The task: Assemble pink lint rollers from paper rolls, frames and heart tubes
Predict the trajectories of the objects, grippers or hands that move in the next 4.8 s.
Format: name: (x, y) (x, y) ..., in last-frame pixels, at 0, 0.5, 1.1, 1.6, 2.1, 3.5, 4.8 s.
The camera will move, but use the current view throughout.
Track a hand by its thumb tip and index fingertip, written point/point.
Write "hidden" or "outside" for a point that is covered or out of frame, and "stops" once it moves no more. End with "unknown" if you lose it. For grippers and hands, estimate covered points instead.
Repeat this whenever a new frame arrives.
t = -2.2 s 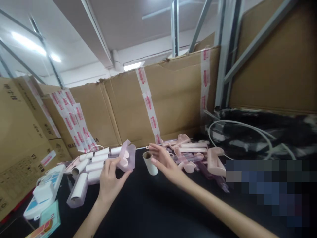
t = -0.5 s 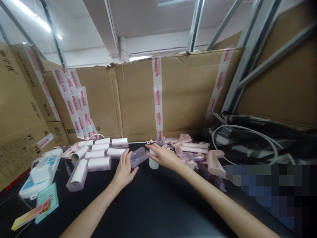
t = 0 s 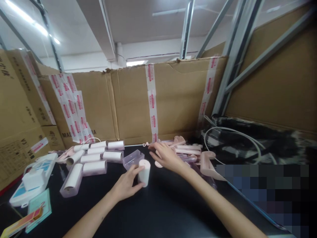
white paper roll: (144, 173) (122, 156) (133, 166) (133, 167) (127, 171) (137, 175) (135, 192)
round pink end cap: (158, 164) (144, 166) (144, 171) (136, 177) (128, 184) hidden hidden
pink roller frame: (166, 159) (166, 159) (166, 159) (166, 159) (162, 155) (147, 179) (132, 208)
left hand: (142, 185)/(142, 167) (124, 155)/(114, 149) (134, 162)/(129, 158) (135, 165)/(129, 159) (124, 158)/(132, 162) (152, 177)/(140, 153) (143, 204)/(142, 186)
right hand: (151, 156)/(149, 153) (144, 171)/(140, 162) (142, 174)/(139, 153) (140, 179)/(135, 160) (158, 153)/(156, 149) (147, 165)/(143, 153) (145, 191)/(147, 194)

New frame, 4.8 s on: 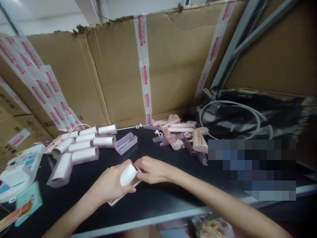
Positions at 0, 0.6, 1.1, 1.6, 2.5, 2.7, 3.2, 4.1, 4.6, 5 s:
translucent purple cover: (126, 143) (126, 143) (125, 147) (140, 171) (137, 171) (136, 171) (135, 169) (133, 169) (134, 168) (137, 169)
white paper roll: (127, 176) (119, 162) (147, 132) (136, 163) (137, 167) (137, 167) (137, 165) (136, 166) (136, 166) (138, 167)
pink roller frame: (124, 192) (128, 162) (152, 125) (136, 155) (136, 159) (136, 160) (136, 159) (134, 159) (135, 159) (135, 163)
translucent pink handle tube: (159, 139) (159, 139) (159, 139) (159, 139) (159, 139) (157, 146) (141, 152) (127, 154) (128, 155) (135, 155)
left hand: (135, 188)/(134, 171) (126, 158)/(121, 142) (124, 155)/(125, 149) (130, 173)/(125, 150) (128, 175)/(130, 156) (128, 175)/(129, 156) (128, 175)/(129, 155) (126, 175)/(128, 156) (128, 174)/(125, 157) (141, 182)/(127, 165)
right hand: (138, 174)/(140, 177) (127, 170)/(123, 151) (150, 130)/(149, 114) (134, 161)/(130, 152) (166, 139)/(160, 135) (165, 147)/(159, 141) (146, 152)/(144, 146) (133, 155)/(134, 148) (131, 156)/(139, 151) (135, 152)/(140, 150)

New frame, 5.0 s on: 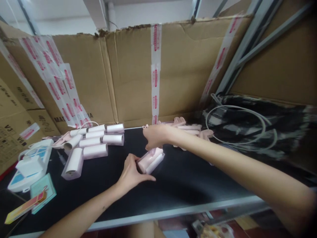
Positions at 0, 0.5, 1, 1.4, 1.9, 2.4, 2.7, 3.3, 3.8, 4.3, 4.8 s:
translucent purple cover: (153, 164) (162, 175) (150, 176) (147, 177) (148, 174) (148, 174) (146, 172) (153, 172) (155, 173) (155, 173) (162, 180)
white paper roll: (153, 163) (161, 172) (150, 174) (147, 175) (148, 173) (148, 172) (146, 169) (153, 170) (155, 171) (155, 171) (161, 177)
pink roller frame: (150, 159) (160, 168) (152, 168) (147, 166) (147, 165) (147, 165) (145, 159) (151, 163) (153, 164) (153, 165) (160, 169)
translucent pink handle tube: (153, 150) (160, 155) (151, 154) (143, 153) (145, 152) (145, 152) (143, 141) (148, 149) (153, 152) (152, 154) (156, 155)
pink heart-loop cap: hidden hidden hidden hidden (177, 141) (170, 135) (168, 137) (167, 136) (158, 137) (157, 139) (154, 136)
left hand: (154, 178)/(138, 161) (151, 173)/(154, 144) (147, 179)/(142, 152) (141, 182)/(138, 152) (128, 158)/(132, 146) (137, 176)/(138, 155) (135, 165)/(135, 151) (143, 173)/(141, 155) (146, 176)/(145, 157) (146, 177)/(146, 158) (155, 141)/(166, 140)
right hand: (150, 149)/(154, 147) (160, 154)/(168, 153) (145, 152)/(141, 141) (175, 138)/(178, 140) (178, 147)/(176, 145) (167, 137)/(169, 134) (167, 130)/(160, 133) (167, 132)/(162, 134) (156, 135)/(151, 140) (153, 136)/(145, 141) (150, 138)/(144, 141)

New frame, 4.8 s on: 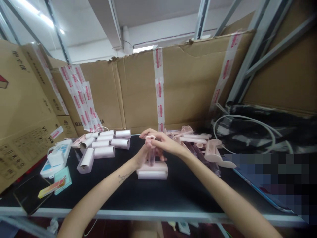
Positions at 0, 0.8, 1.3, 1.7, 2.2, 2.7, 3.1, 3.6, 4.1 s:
translucent purple cover: (153, 175) (152, 175) (152, 172) (151, 170) (153, 177) (154, 181) (153, 182) (146, 141) (137, 134)
white paper roll: (153, 173) (152, 173) (152, 170) (151, 168) (153, 175) (155, 179) (153, 180) (147, 139) (137, 133)
pink roller frame: (153, 167) (152, 167) (152, 165) (153, 164) (155, 169) (157, 172) (155, 172) (146, 135) (137, 130)
translucent pink handle tube: (151, 156) (152, 155) (153, 153) (152, 154) (151, 157) (153, 157) (151, 156) (144, 127) (138, 122)
pink heart-loop cap: (150, 140) (152, 141) (154, 140) (153, 142) (151, 144) (153, 144) (151, 144) (140, 118) (137, 113)
translucent purple cover: (120, 146) (120, 146) (120, 146) (120, 146) (120, 146) (120, 146) (120, 146) (124, 146) (134, 153)
white paper roll: (120, 143) (120, 143) (120, 143) (120, 143) (120, 143) (120, 143) (120, 143) (122, 143) (134, 148)
left hand: (149, 143)/(162, 144) (145, 132)/(159, 147) (153, 131)/(156, 148) (151, 134)/(154, 149) (141, 134)/(154, 155) (145, 134)/(153, 155) (143, 135)/(154, 155) (128, 138)/(128, 136) (134, 151)/(134, 148)
right hand: (146, 141)/(143, 144) (148, 141)/(146, 144) (149, 144)/(148, 147) (148, 144)/(147, 149) (154, 143)/(150, 143) (153, 142)/(153, 150) (153, 145)/(148, 144) (151, 141)/(149, 132) (140, 131)/(142, 125)

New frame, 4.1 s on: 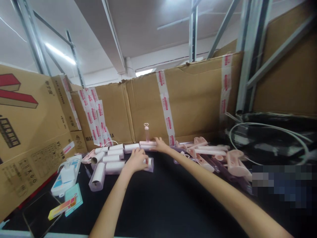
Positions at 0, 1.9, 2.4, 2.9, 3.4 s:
translucent purple cover: (146, 168) (146, 161) stops
white paper roll: (145, 163) (166, 175) (169, 173) (176, 177) (154, 156)
round pink end cap: hidden (179, 179) (186, 166) hidden hidden
left hand: (147, 165)/(147, 162) (164, 184)/(171, 165) (171, 180)/(168, 167) (177, 186)/(175, 168) (159, 157)/(146, 143)
right hand: (150, 144)/(151, 139) (170, 175)/(165, 171) (179, 149)/(178, 161) (175, 157)/(168, 157) (176, 206)/(164, 191)

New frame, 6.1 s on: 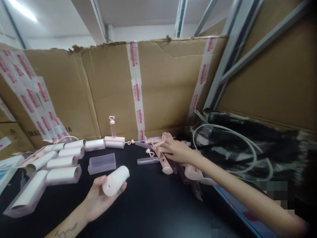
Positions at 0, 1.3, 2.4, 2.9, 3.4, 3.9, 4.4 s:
translucent purple cover: (102, 163) (102, 163) (102, 163) (102, 163) (102, 163) (102, 163) (108, 167)
white paper roll: (116, 180) (111, 190) (108, 195) (109, 197) (110, 183) (108, 180) (131, 166)
pink roller frame: (162, 159) (124, 194) (105, 214) (103, 220) (120, 180) (114, 184) (134, 155)
left hand: (108, 175)/(121, 169) (117, 183)/(117, 169) (113, 220)/(120, 181) (112, 220)/(116, 190) (117, 193)/(117, 159) (117, 186)/(116, 159) (104, 178)/(103, 151)
right hand: (166, 150)/(158, 145) (120, 172)/(119, 165) (125, 194)/(121, 197) (124, 195)/(113, 197) (120, 177)/(125, 155) (116, 186)/(112, 171) (133, 156)/(130, 145)

